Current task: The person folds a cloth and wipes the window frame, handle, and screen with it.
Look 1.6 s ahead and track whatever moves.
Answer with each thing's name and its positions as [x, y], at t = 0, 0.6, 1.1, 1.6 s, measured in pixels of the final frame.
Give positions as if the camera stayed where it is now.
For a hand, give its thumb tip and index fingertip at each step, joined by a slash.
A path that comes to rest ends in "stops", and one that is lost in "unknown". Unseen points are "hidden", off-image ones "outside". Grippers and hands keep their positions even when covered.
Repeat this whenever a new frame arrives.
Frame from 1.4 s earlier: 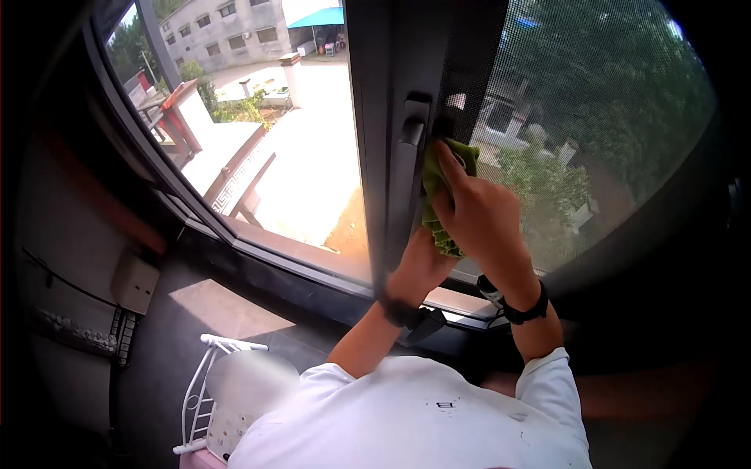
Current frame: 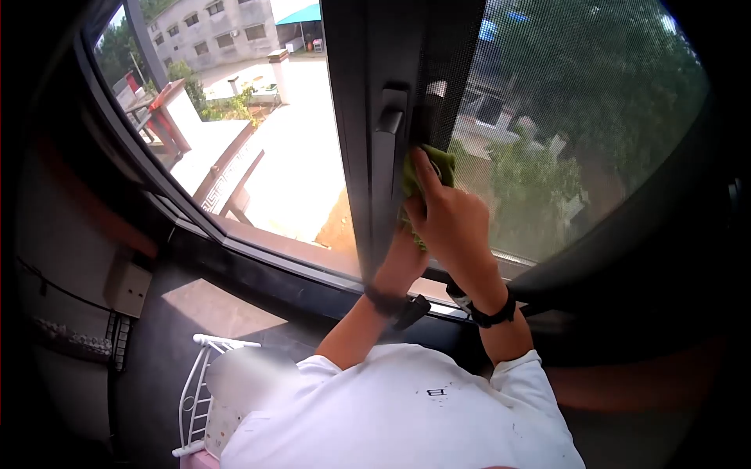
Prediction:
green cleaning cloth: [425, 185] [422, 238] [485, 259] [499, 258]
left hand: [438, 228]/[429, 202] [407, 245]/[415, 238] [475, 251]/[479, 255] [489, 263]/[494, 258]
right hand: [416, 196]/[420, 149] [425, 250]/[432, 211] [503, 258]/[520, 234] [508, 263]/[527, 235]

